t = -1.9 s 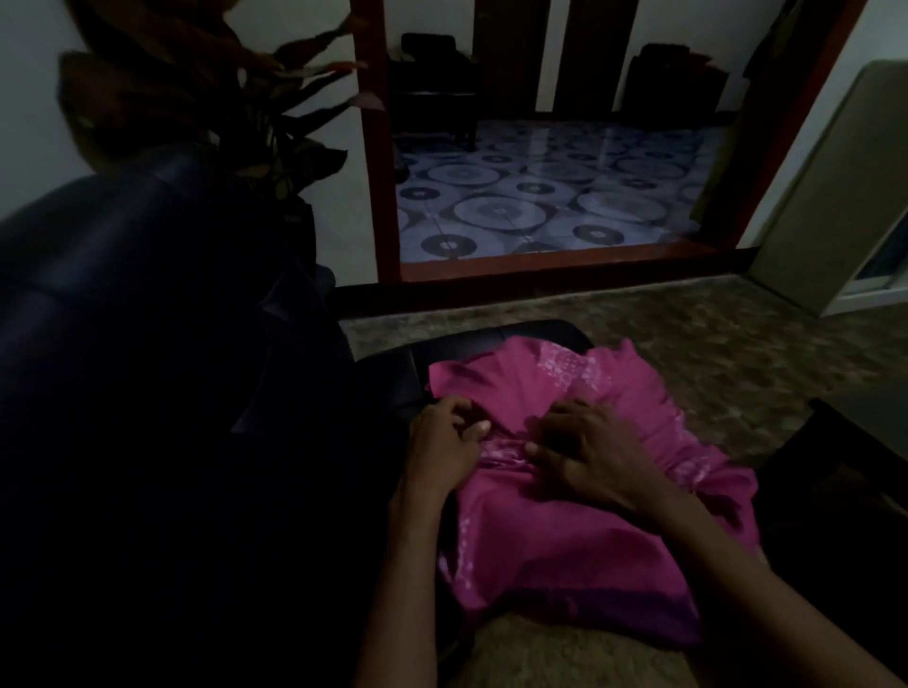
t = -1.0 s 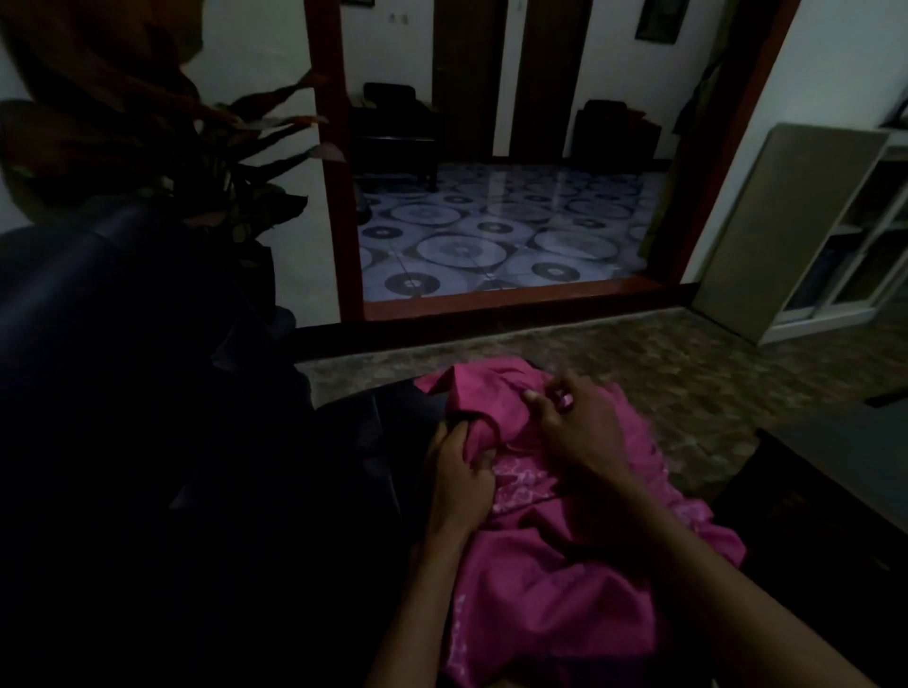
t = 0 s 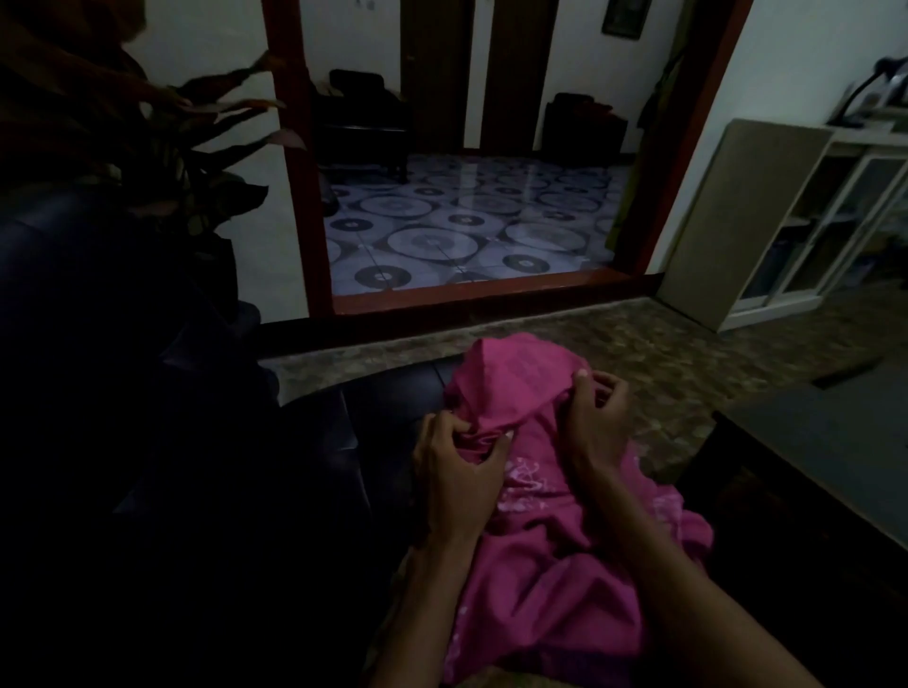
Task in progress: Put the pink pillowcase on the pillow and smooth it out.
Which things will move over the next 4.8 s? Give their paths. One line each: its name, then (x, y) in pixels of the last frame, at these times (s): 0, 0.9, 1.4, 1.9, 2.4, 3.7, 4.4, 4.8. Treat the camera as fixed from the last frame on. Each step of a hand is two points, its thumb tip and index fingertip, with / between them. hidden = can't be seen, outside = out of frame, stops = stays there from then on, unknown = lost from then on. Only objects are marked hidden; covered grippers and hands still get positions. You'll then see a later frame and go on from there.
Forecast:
pink patterned pillowcase: (546, 514) (545, 519) (553, 534) (547, 538) (542, 543) (516, 536) (624, 504) (607, 495)
yellow-green floral pillow: (525, 678) outside outside outside outside outside outside outside
left hand: (504, 433)/(474, 440) (494, 446)/(481, 440) (495, 461)/(485, 478) (450, 470)/(464, 465) (443, 462)/(440, 434) (381, 478)/(384, 477) (572, 409)/(577, 398) (554, 418)/(563, 399)
right hand: (584, 370)/(585, 380) (584, 461)/(586, 483) (526, 465)/(532, 469) (483, 486)/(488, 442) (482, 447)/(485, 433) (458, 497)/(464, 484) (654, 440)/(682, 434) (674, 432)/(684, 419)

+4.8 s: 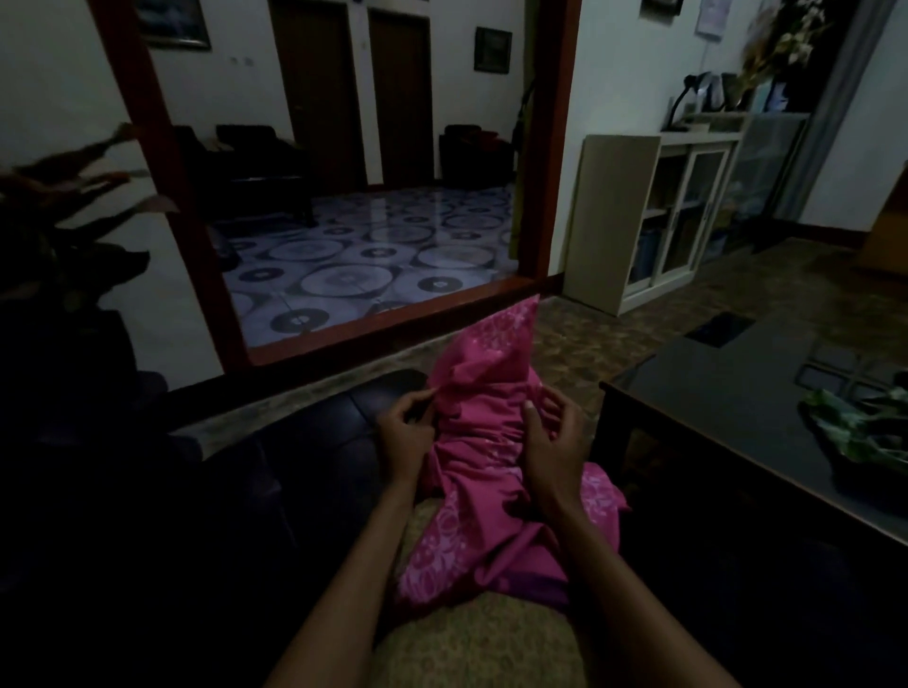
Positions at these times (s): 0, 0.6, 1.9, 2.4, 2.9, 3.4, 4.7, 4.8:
pink patterned pillowcase: (490, 468) (486, 479) (454, 506) (448, 494) (446, 506) (449, 503) (382, 462) (376, 460)
yellow-green floral pillow: (480, 641) (493, 653) outside (456, 658) (441, 654) (477, 656) (474, 553) (467, 551)
left hand: (437, 413)/(440, 394) (402, 419)/(390, 415) (369, 471)/(375, 472) (376, 380)/(373, 402) (396, 404)/(369, 413) (379, 425)/(370, 415) (347, 396)/(336, 389) (353, 365)/(346, 352)
right hand: (531, 402)/(538, 389) (521, 409)/(525, 407) (468, 457)/(472, 475) (471, 410)/(480, 427) (418, 421)/(441, 399) (486, 407)/(511, 427) (381, 382)/(387, 350) (391, 374)/(390, 350)

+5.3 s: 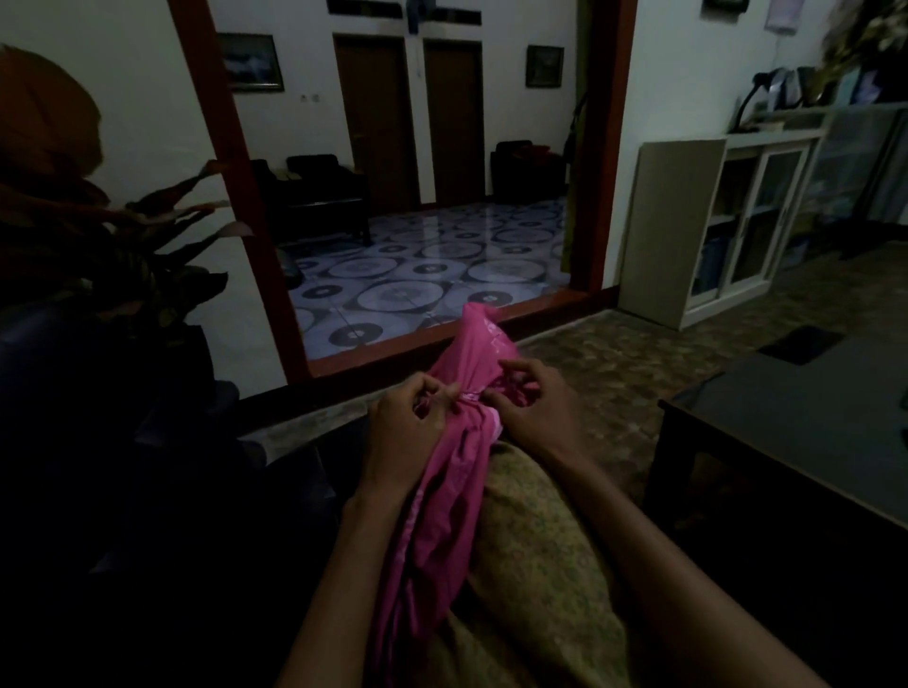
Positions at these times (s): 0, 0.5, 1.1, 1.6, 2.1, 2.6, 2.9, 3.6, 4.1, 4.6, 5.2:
pink patterned pillowcase: (454, 468) (449, 451) (474, 478) (492, 489) (481, 490) (485, 475) (493, 476) (492, 483) (505, 436) (502, 459) (537, 479)
yellow-green floral pillow: (532, 567) (541, 568) (543, 598) (554, 648) (553, 636) (557, 639) (542, 669) outside outside outside outside
left hand: (451, 384)/(446, 401) (466, 391)/(464, 367) (538, 423)/(522, 424) (547, 432)/(531, 470) (521, 452)/(524, 416) (536, 375)/(513, 345) (524, 397)/(510, 348) (508, 410)/(505, 408) (588, 544)/(568, 505) (584, 548)/(589, 550) (544, 503)/(535, 490)
right hand: (484, 394)/(495, 368) (541, 445)/(557, 431) (528, 438)/(539, 444) (565, 422)/(559, 446) (536, 443)/(536, 439) (528, 466)/(539, 458) (565, 487)/(583, 515) (558, 454)/(548, 479) (545, 451)/(544, 457) (548, 420)/(556, 408) (597, 519)/(593, 492)

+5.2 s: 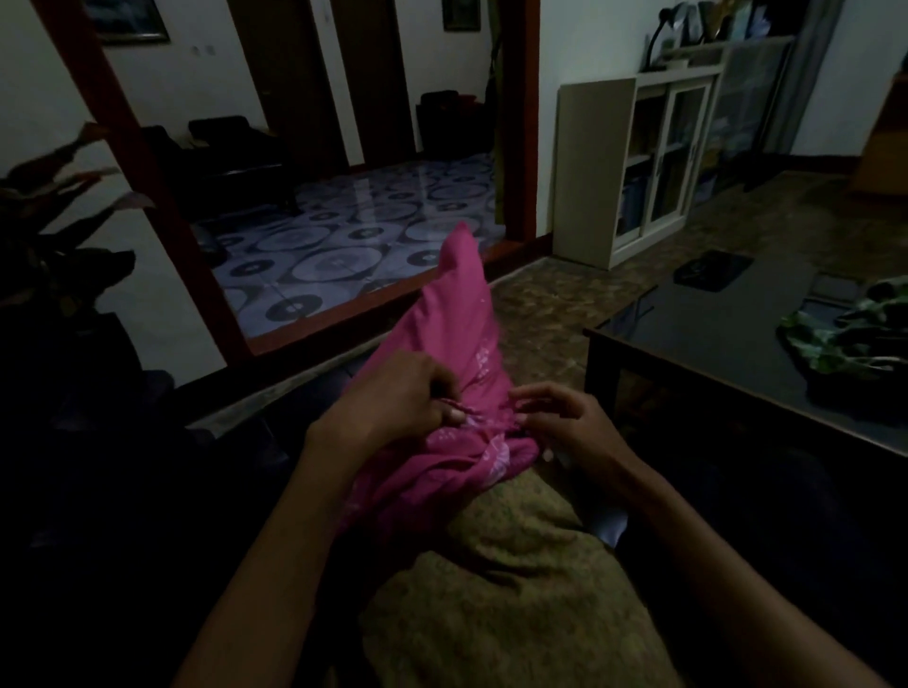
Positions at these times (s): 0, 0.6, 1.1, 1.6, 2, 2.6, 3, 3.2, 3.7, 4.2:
pink patterned pillowcase: (461, 397) (460, 393) (408, 307) (353, 352) (353, 363) (359, 355) (414, 334) (425, 343) (445, 372) (460, 373)
yellow-green floral pillow: (511, 582) (510, 590) (420, 529) (398, 529) (384, 539) (435, 548) (517, 524) (549, 540) (576, 544) (589, 534)
left hand: (465, 415)/(458, 405) (445, 406)/(435, 401) (467, 382)/(445, 367) (368, 406)/(351, 399) (363, 390)/(356, 383) (409, 391)/(399, 386) (429, 386)/(426, 373) (493, 402)/(494, 391) (453, 381)/(443, 352) (480, 380)/(461, 395)
right hand: (517, 424)/(512, 403) (529, 465)/(552, 434) (423, 401)/(417, 403) (341, 426)/(365, 423) (381, 472)/(407, 424) (479, 453)/(460, 421) (541, 415)/(532, 399) (507, 378)/(509, 339) (505, 368)/(508, 373) (502, 359)/(505, 358)

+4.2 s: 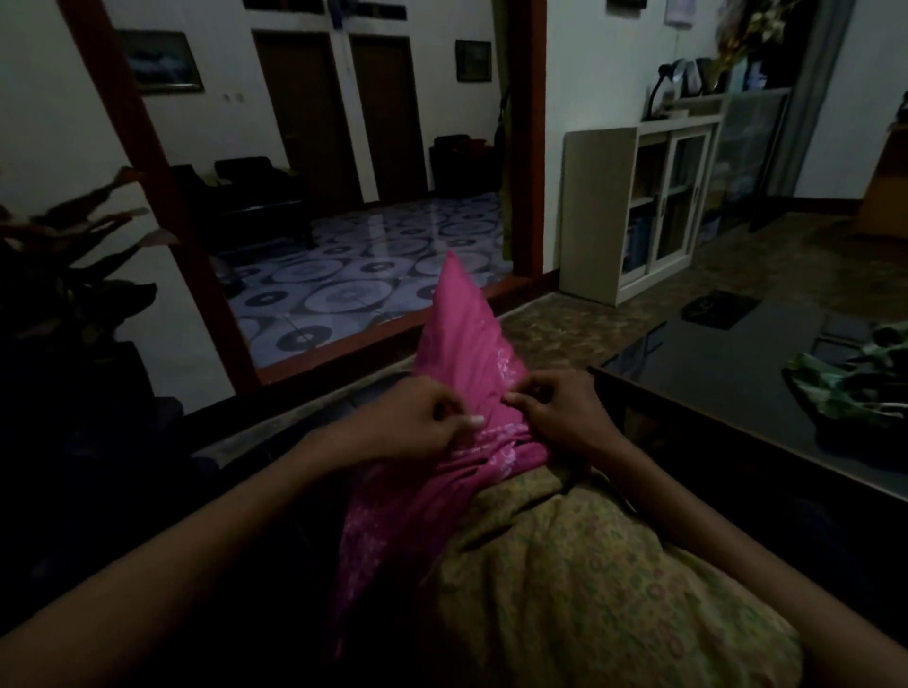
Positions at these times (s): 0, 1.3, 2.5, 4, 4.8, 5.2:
pink patterned pillowcase: (461, 411) (511, 422) (556, 442) (427, 496) (432, 490) (455, 492)
yellow-green floral pillow: (589, 582) (624, 610) (673, 671) (575, 609) (563, 604) (586, 595)
left hand: (480, 420)/(462, 433) (502, 447)/(493, 455) (586, 521)/(573, 533) (437, 438)/(436, 428) (427, 324)/(414, 339) (432, 363)/(426, 372)
right hand: (504, 398)/(506, 397) (569, 402)/(577, 424) (605, 430)/(607, 429) (473, 457)/(467, 422) (428, 446)/(484, 382) (452, 376)/(498, 365)

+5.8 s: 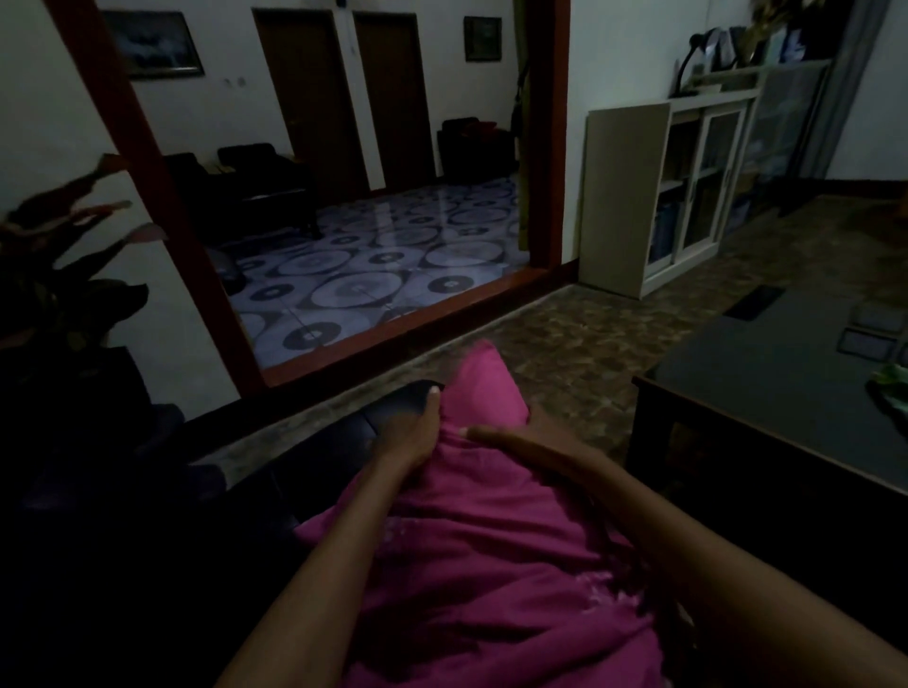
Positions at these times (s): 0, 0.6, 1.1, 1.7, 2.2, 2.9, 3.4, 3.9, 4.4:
pink patterned pillowcase: (497, 539) (503, 561) (517, 567) (529, 573) (548, 578) (532, 595) (521, 497) (494, 465) (532, 427)
yellow-green floral pillow: (696, 666) (710, 629) hidden hidden outside outside outside outside (709, 687)
left hand: (434, 385)/(426, 411) (376, 443)/(369, 458) (410, 471)/(376, 462) (454, 495)/(406, 468) (442, 634)/outside (412, 499)/(423, 502) (505, 401)/(501, 408) (487, 427)/(472, 412) (556, 455)/(553, 424)
right hand: (464, 426)/(517, 394) (472, 424)/(522, 386) (483, 437)/(528, 393) (487, 464)/(500, 418) (534, 444)/(537, 419) (513, 420)/(516, 394) (484, 374)/(479, 352) (486, 411)/(496, 374) (599, 436)/(588, 426)

